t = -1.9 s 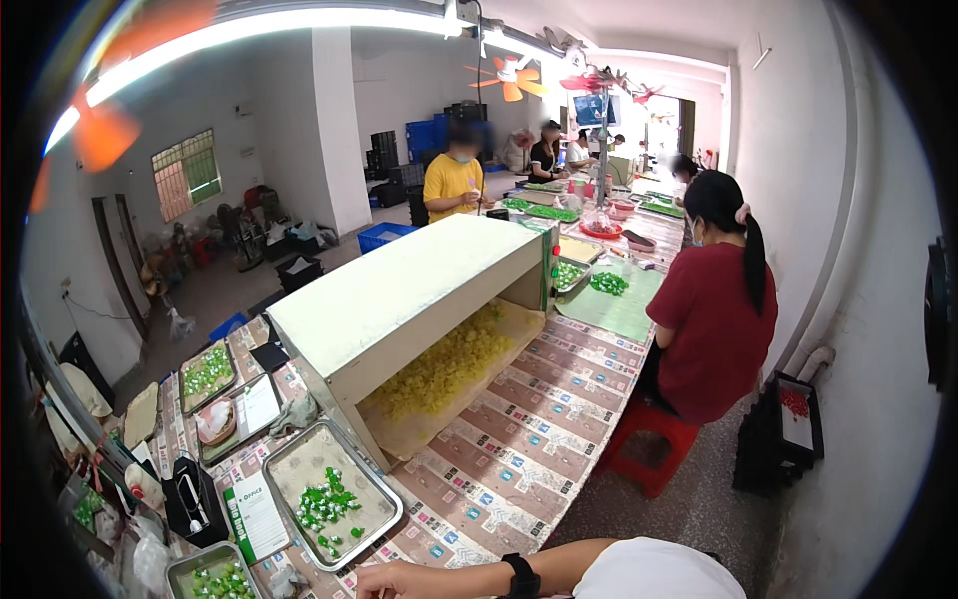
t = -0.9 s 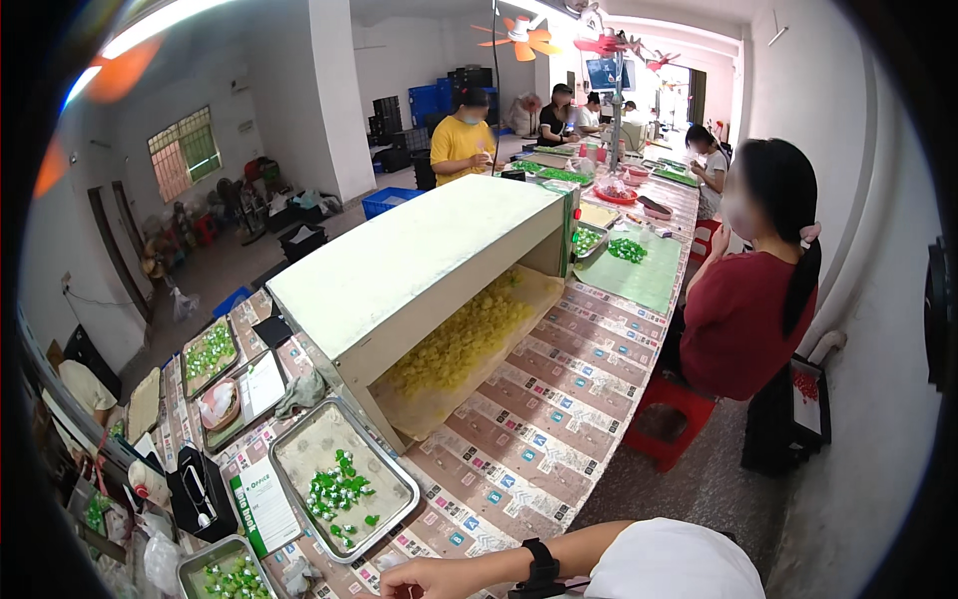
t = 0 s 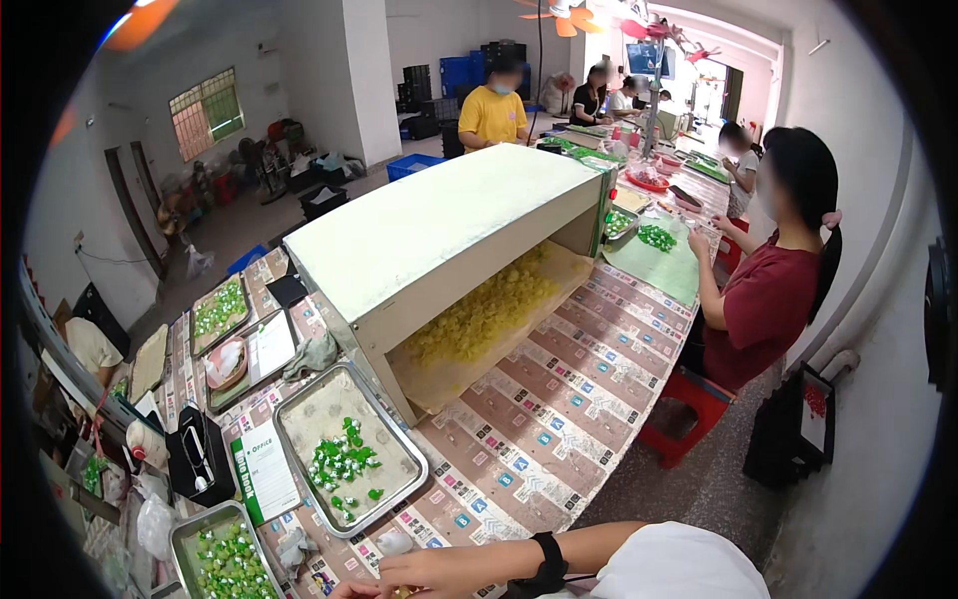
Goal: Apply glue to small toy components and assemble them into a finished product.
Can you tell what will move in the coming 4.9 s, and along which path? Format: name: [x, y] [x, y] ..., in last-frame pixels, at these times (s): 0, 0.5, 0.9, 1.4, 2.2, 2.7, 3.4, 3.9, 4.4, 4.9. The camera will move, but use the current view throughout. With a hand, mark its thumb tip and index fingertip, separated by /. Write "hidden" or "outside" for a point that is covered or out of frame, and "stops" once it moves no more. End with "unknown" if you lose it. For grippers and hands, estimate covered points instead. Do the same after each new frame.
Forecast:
translucent yellow toy shell: hidden hidden hidden [347, 595] hidden hidden outside outside [340, 586] [343, 592]
translucent yellow toy shell: [401, 592] outside [413, 595] [427, 571] hidden hidden hidden hidden [439, 537] [439, 537]
left hand: [387, 594]/[385, 590] outside/[383, 596] outside outside/[344, 586] [348, 581]/[346, 573] outside outside outside [342, 592]/[334, 576] outside/[335, 581]
right hand: outside/[361, 590] outside outside/[412, 595] [437, 577]/[427, 569] [442, 541]/[436, 535] [434, 533]/[427, 526] [440, 534]/[434, 530] [442, 540]/[432, 528] [449, 523]/[432, 507] unknown

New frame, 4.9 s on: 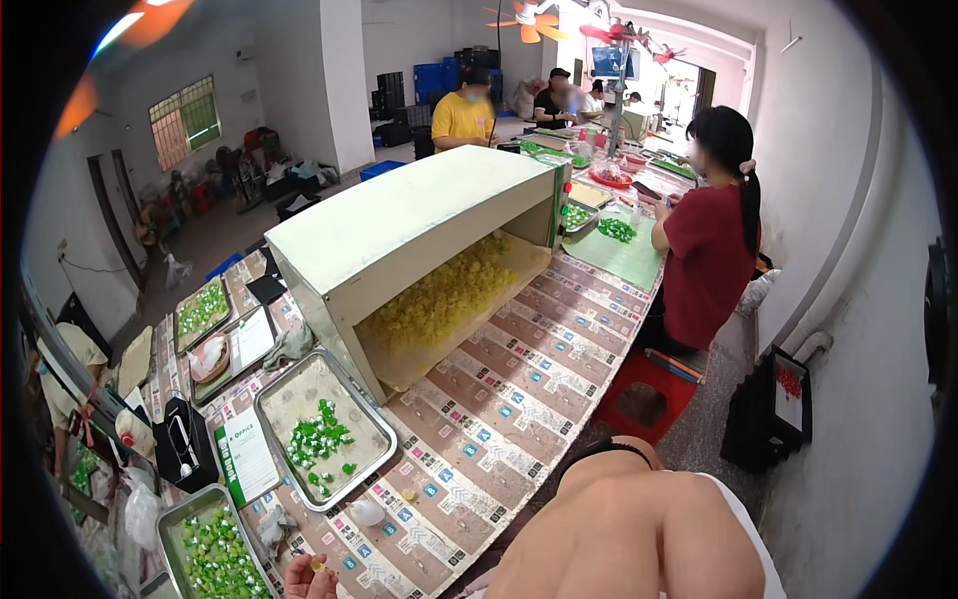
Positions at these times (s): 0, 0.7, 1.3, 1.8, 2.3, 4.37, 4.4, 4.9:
translucent yellow toy shell: [317, 565] [302, 571] [309, 562] [310, 565] [274, 565] [277, 578] stops
blue lighter: [304, 567] [304, 567] [304, 567] [304, 567] [304, 567] hidden hidden [350, 506]
left hand: [323, 574]/[311, 554] [305, 574]/[295, 559] [315, 569]/[301, 553] [310, 567]/[301, 550] [279, 573]/[263, 556] [280, 586]/[264, 569] [280, 586]/[265, 569] unknown

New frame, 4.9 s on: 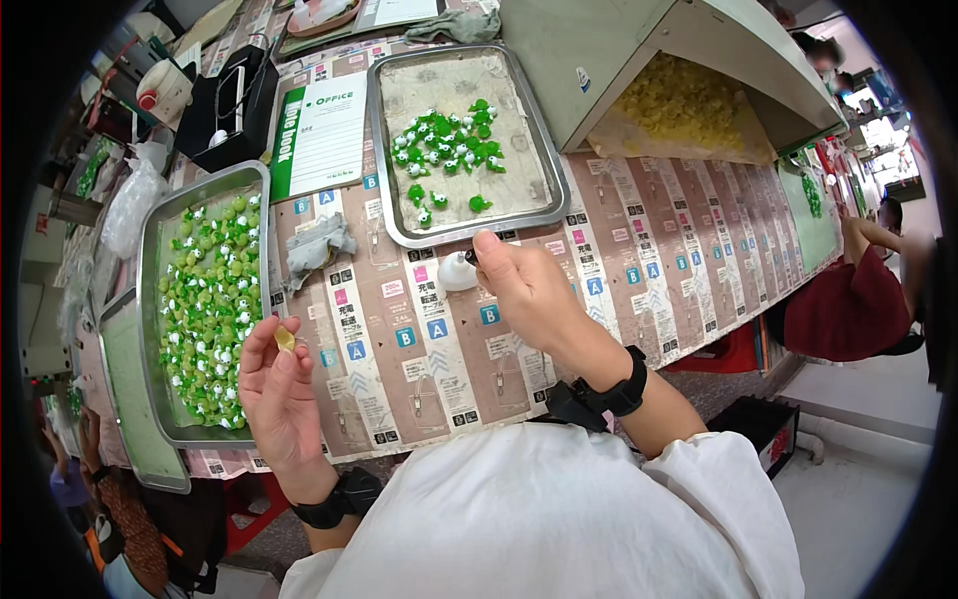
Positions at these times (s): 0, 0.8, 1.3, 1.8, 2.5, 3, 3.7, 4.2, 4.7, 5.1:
white plastic glue bottle: [457, 271] [457, 271] [457, 271] [457, 271] [457, 271] [457, 271] [487, 293] [581, 301] [340, 205] [301, 221]
translucent yellow toy shell: [289, 336] [286, 336] [287, 336] [293, 334] [303, 328] [299, 343] [331, 376] [353, 376] [234, 366] [231, 355]
blue lighter: [472, 258] [473, 255] [473, 255] [509, 259] [488, 243] [483, 248] [475, 257] stops
right hand: [483, 240]/[494, 295] [490, 238]/[505, 289] [487, 241]/[496, 289] [534, 253]/[526, 251] [529, 261]/[524, 251] [495, 279]/[488, 260] [479, 307]/[495, 273] [571, 316]/[583, 271] [334, 203]/[347, 174] [295, 224]/[305, 200]

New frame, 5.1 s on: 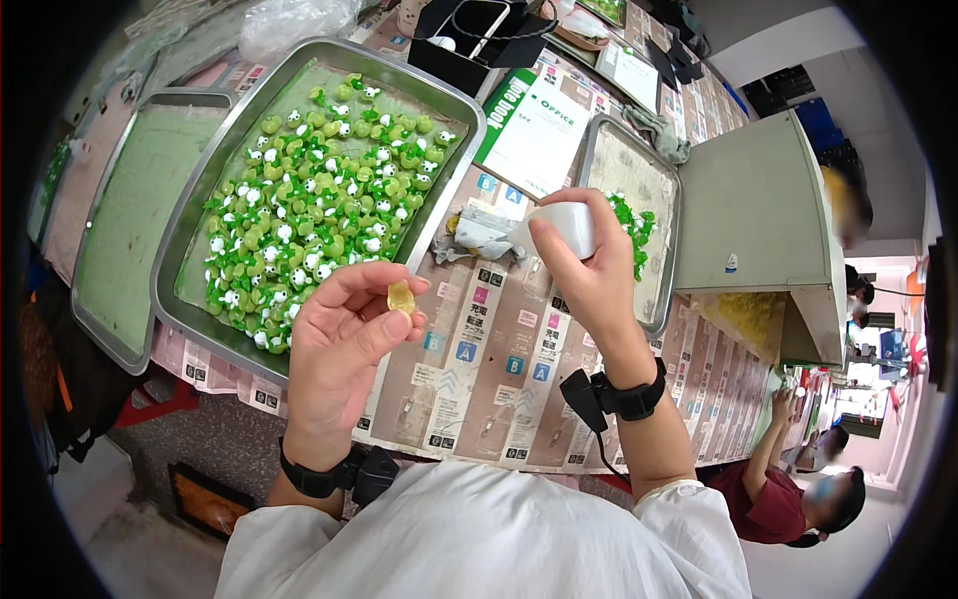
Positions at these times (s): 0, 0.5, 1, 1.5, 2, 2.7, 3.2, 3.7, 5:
white plastic glue bottle: [560, 232] [560, 238] [642, 279] [710, 431] [707, 450] [699, 444] [696, 449] [691, 466] [697, 466]
translucent yellow toy shell: [401, 298] [400, 291] [471, 318] [610, 410] [620, 428] [614, 424] [616, 425] [611, 423] [607, 427]
left hand: [399, 320]/[397, 269] [398, 312]/[399, 262] [471, 349]/[473, 285] [605, 430]/[621, 387] [614, 447]/[635, 415] [608, 443]/[628, 410] [611, 445]/[625, 402] [611, 443]/[619, 406] [602, 447]/[622, 414]
right hand: [542, 223]/[555, 208] [543, 231]/[554, 216] [661, 269]/[648, 247] [736, 439]/[718, 392] [710, 454]/[715, 416] [691, 450]/[704, 415] [684, 454]/[702, 418] [661, 473]/[703, 439] [682, 479]/[701, 439]

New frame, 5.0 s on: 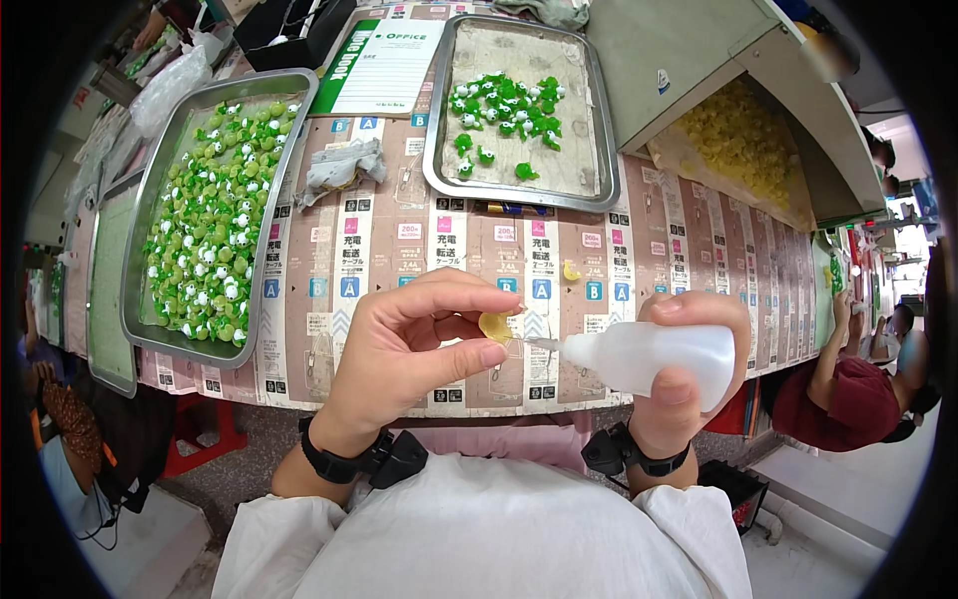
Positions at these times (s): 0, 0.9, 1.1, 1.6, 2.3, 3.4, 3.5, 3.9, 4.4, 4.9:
white plastic glue bottle: [656, 359] [503, 224] stops
translucent yellow toy shell: [494, 325] [405, 272] [392, 273] [435, 279] [545, 347] [531, 351] [537, 347] [526, 358] [538, 384] [539, 363]
green and white toy turtle body: [525, 172] [525, 172] [525, 172] [567, 158] [597, 372] [539, 352] [543, 348] [528, 371] [540, 394] [541, 373]
left hand: [501, 358]/[511, 300] [412, 304]/[408, 243] [399, 305]/[394, 243] [438, 311]/[436, 248] [543, 381]/[548, 311] [537, 376]/[555, 314] [546, 371]/[554, 307] [511, 373]/[529, 336] [533, 389]/[504, 352] [531, 371]/[528, 318]
right hand: [638, 392]/[663, 311] [501, 244]/[506, 184] [549, 218]/[537, 177] [575, 167]/[572, 159] [614, 383]/[614, 347] [554, 361]/[572, 345] [559, 360]/[578, 344] [553, 399]/[579, 347] [530, 414]/[551, 376] [533, 399]/[552, 352]

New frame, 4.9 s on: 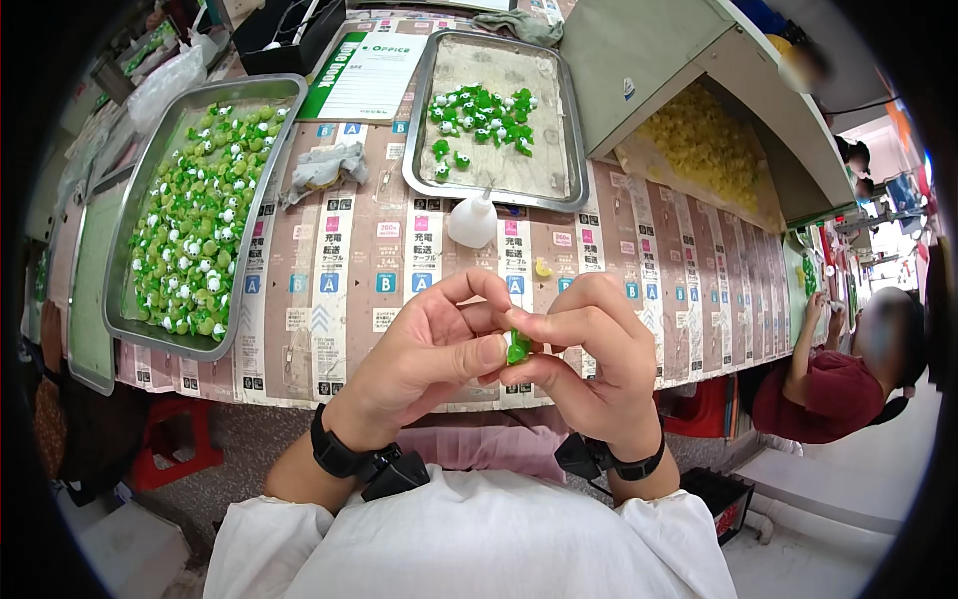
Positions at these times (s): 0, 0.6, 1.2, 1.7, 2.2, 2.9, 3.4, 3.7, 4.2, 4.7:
translucent yellow toy shell: [513, 338] [518, 348] [516, 279] [520, 304] [514, 350] hidden hidden hidden hidden hidden
translucent yellow toy shell: [542, 268] [542, 268] [542, 268] [542, 268] [542, 268] [542, 268] [550, 271] [502, 308] [400, 289] [370, 274]
green and white toy turtle body: [515, 347] [521, 356] [518, 293] [523, 323] [515, 372] hidden hidden hidden hidden hidden
left hand: [505, 343]/[501, 298] [503, 357]/[491, 314] [505, 296]/[514, 231] [505, 341]/[499, 307] [498, 373]/[493, 365] [185, 240]/[180, 226] [339, 249]/[351, 215] [488, 311]/[500, 282] [392, 278]/[409, 263] [376, 295]/[388, 250]
right hand: [509, 377]/[525, 325] [503, 386]/[522, 334] [513, 320]/[542, 252] [520, 340]/[554, 308] [524, 368]/[536, 351] [614, 280]/[615, 275] [555, 283]/[556, 266] [502, 337]/[518, 321] [509, 256]/[525, 195] [476, 250]/[491, 211]

